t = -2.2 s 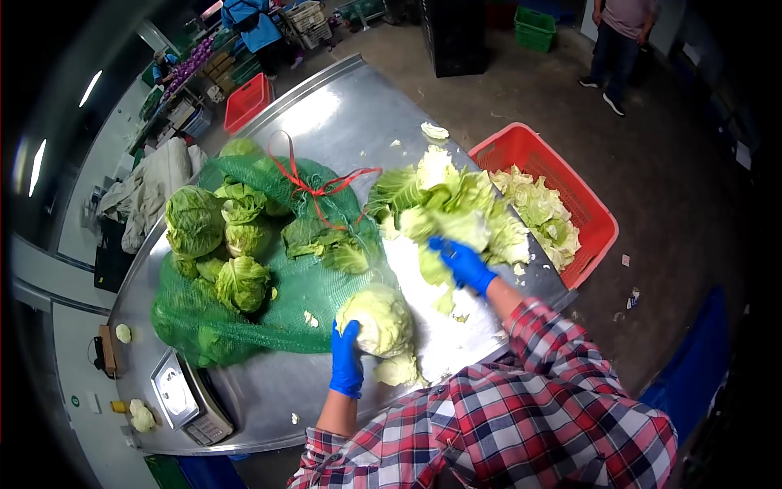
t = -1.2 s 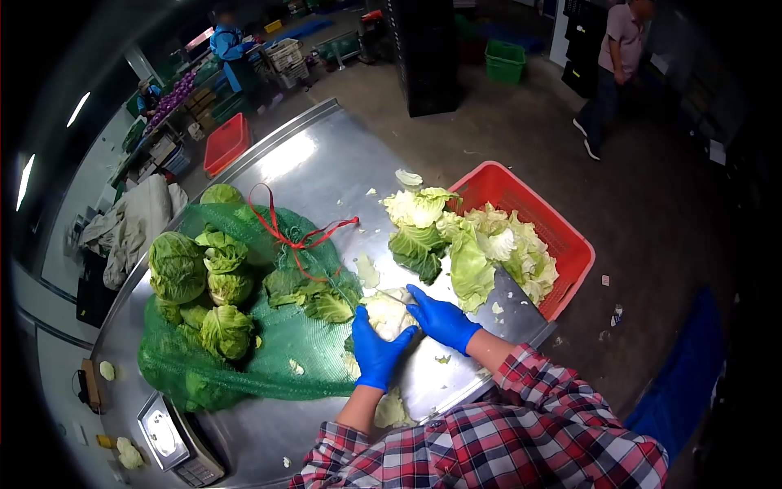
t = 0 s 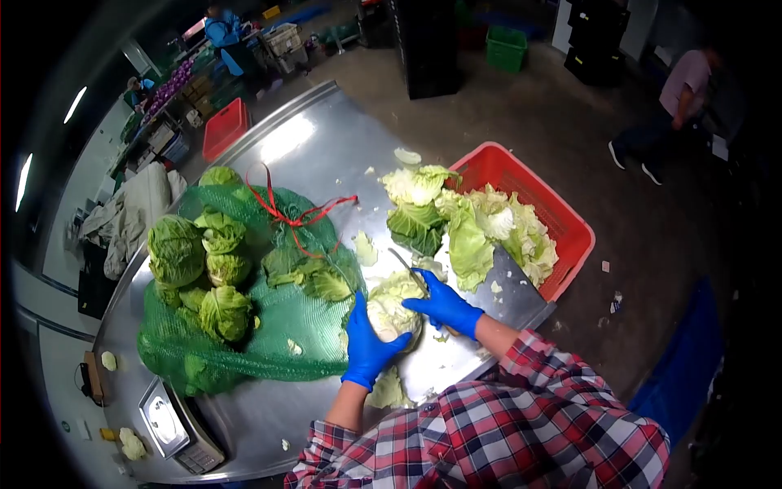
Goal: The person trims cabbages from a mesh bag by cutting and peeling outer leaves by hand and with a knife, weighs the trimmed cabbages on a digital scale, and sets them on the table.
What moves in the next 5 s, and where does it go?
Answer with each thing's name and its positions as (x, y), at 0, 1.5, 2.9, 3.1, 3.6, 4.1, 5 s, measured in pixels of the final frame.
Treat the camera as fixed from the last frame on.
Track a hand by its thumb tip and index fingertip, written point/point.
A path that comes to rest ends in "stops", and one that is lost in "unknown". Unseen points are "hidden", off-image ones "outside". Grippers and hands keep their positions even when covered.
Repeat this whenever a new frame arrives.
small pale trimmed cabbage: (393, 313) (337, 362) (165, 431) (163, 428) (170, 414) (163, 469) (106, 380)
knife with curved blade: (411, 270) (372, 308) (220, 430) (228, 429) (234, 424) (234, 426) (393, 290)
left hand: (409, 338)/(359, 297) (343, 354)/(361, 337) (174, 447)/(159, 452) (219, 457)/(203, 455) (163, 427)/(145, 421) (153, 479)/(147, 466) (153, 328)/(169, 317)
right hand: (410, 296)/(420, 275) (357, 338)/(354, 336) (221, 439)/(227, 441) (230, 439)/(236, 441) (241, 440)/(247, 445) (237, 439)/(246, 446) (390, 301)/(389, 313)

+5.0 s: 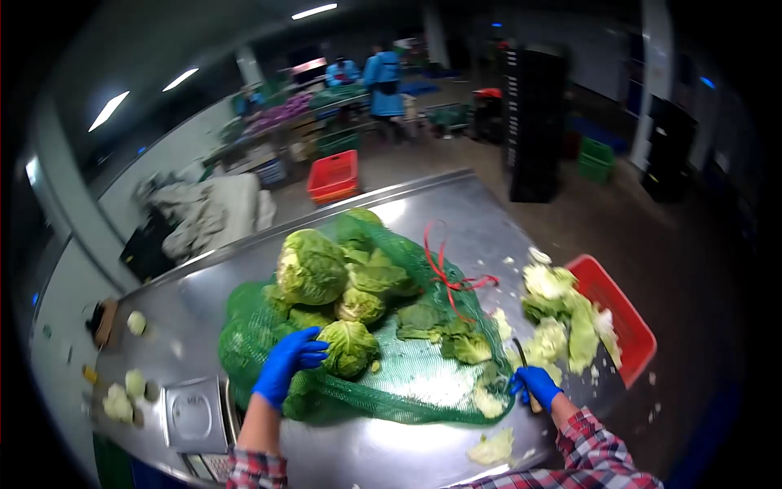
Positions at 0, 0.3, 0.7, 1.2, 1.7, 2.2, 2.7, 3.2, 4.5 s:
large cabbage: (312, 268) (312, 268) (311, 268) (365, 311) (506, 393) (548, 385) (528, 360) (527, 356) (494, 326)
knife with curved blade: (524, 362) (432, 300) (327, 226) (424, 317) (548, 376) (529, 325) (575, 356) (562, 371) hidden
pile of loose cabbage leaves: (558, 314) (558, 314) (558, 314) (558, 314) (558, 314) (557, 304) (596, 316) stops
left hand: (292, 334)/(309, 330) (296, 301)/(310, 311) (279, 295)/(297, 303) (358, 338)/(315, 310) (503, 409)/(467, 370) (538, 425)/(522, 375) (528, 355)/(506, 323) (527, 347)/(506, 320) (490, 297)/(472, 291)
right hand: (520, 370)/(514, 381) (512, 321)/(503, 324) (327, 234)/(331, 235) (408, 288)/(402, 278) (544, 381)/(543, 386) (526, 307)/(523, 304) (571, 357)/(569, 346) (562, 379)/(564, 370) (531, 330)/(529, 332)

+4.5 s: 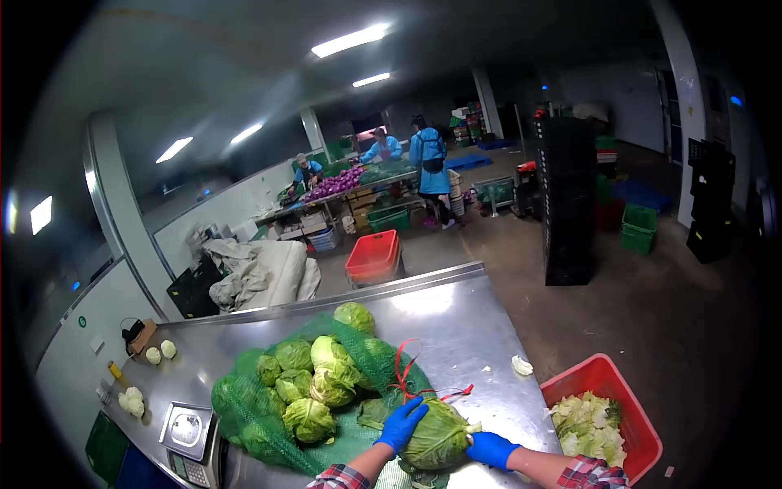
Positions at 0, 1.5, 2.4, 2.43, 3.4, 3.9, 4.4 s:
large cabbage: (434, 435) (432, 427) (453, 432) (452, 433) outside outside outside
knife with curved blade: hidden hidden hidden hidden (535, 465) (505, 475) (486, 473)
left hand: (426, 410)/(419, 400) (424, 398)/(423, 393) (461, 419)/(449, 397) (461, 421)/(450, 399) outside/(420, 463) outside/(410, 459) outside/(447, 466)
right hand: (465, 448)/(468, 448) (472, 441)/(480, 431) (481, 444)/(485, 438) (480, 445)/(484, 441) (519, 484)/(526, 477) outside/(498, 484) (491, 484)/(498, 467)

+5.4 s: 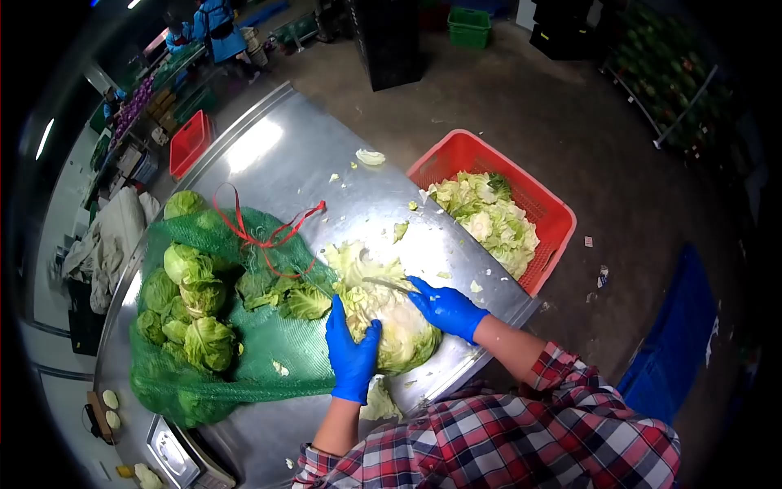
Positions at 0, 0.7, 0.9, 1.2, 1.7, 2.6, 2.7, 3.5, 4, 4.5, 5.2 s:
large cabbage: (393, 324) (396, 352) (369, 347) (359, 337) (370, 299) (398, 310) (394, 310) (384, 332) (386, 299) (412, 297) (427, 304)
knife with curved blade: (401, 287) (435, 267) (430, 309) (409, 285) hidden hidden hidden hidden hidden hidden hidden
left hand: (376, 326)/(335, 297) (389, 338)/(363, 301) (356, 352)/(320, 323) (353, 351)/(302, 327) (368, 301)/(320, 271) (392, 296)/(352, 258) (389, 293)/(348, 261) (368, 333)/(324, 299) (368, 323)/(335, 305) (414, 313)/(377, 250) (428, 334)/(403, 291)
right hand: (412, 298)/(411, 278) (427, 290)/(423, 282) (433, 314)/(425, 308) (413, 306)/(402, 299) (398, 280)/(397, 244) (441, 309)/(451, 274) (434, 307)/(444, 271) (438, 264)/(449, 259) (432, 291)/(423, 292) (450, 280)/(454, 263) (444, 260)/(450, 251)

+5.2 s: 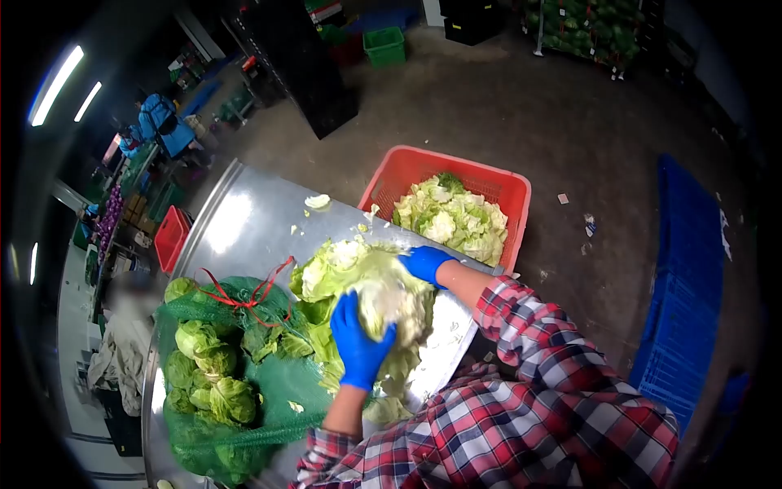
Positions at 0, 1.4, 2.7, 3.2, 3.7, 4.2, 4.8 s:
large cabbage: (391, 306) (333, 362) (358, 369) (345, 376) (347, 335) (342, 320) (357, 323)
knife with curved blade: hidden (401, 265) hidden hidden hidden (338, 269) (353, 274)
left hand: (393, 330)/(355, 298) (327, 387)/(310, 374) (385, 381)/(346, 341) (346, 385)/(313, 375) (338, 336)/(318, 335) (315, 329)/(317, 324) (379, 333)/(324, 312)
right hand: (398, 265)/(406, 255) (395, 285)/(405, 269) (349, 317)/(352, 295) (380, 291)/(377, 281) (356, 334)/(347, 296) (335, 291)/(342, 280) (367, 305)/(365, 281)

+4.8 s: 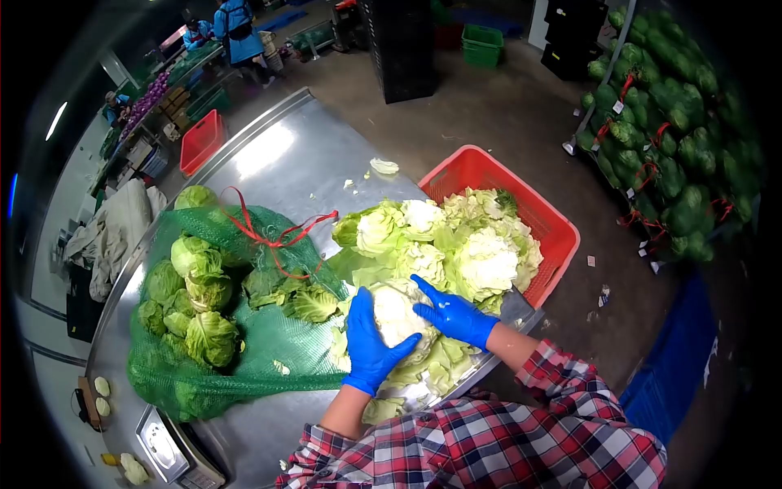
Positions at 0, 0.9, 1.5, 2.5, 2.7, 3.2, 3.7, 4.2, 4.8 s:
large cabbage: (396, 318) (385, 340) (383, 330) (361, 335) (367, 329) (379, 328) (377, 340) (370, 359) (351, 355)
knife with curved blade: (414, 266) (434, 282) (400, 324) (402, 318) (407, 317) (402, 308) (410, 301) (417, 294) (368, 357)
left hand: (416, 337)/(365, 294) (407, 351)/(364, 309) (407, 350)/(350, 313) (379, 345)/(320, 321) (383, 351)/(327, 305) (402, 351)/(349, 310) (403, 361)/(347, 329) (386, 387)/(330, 346) (380, 371)/(317, 350)
right hand: (416, 304)/(417, 275) (430, 303)/(429, 297) (408, 334)/(410, 299) (408, 339)/(408, 306) (405, 336)/(405, 310) (408, 321)/(409, 306) (412, 327)/(410, 312) (423, 302)/(418, 301) (380, 362)/(373, 321)

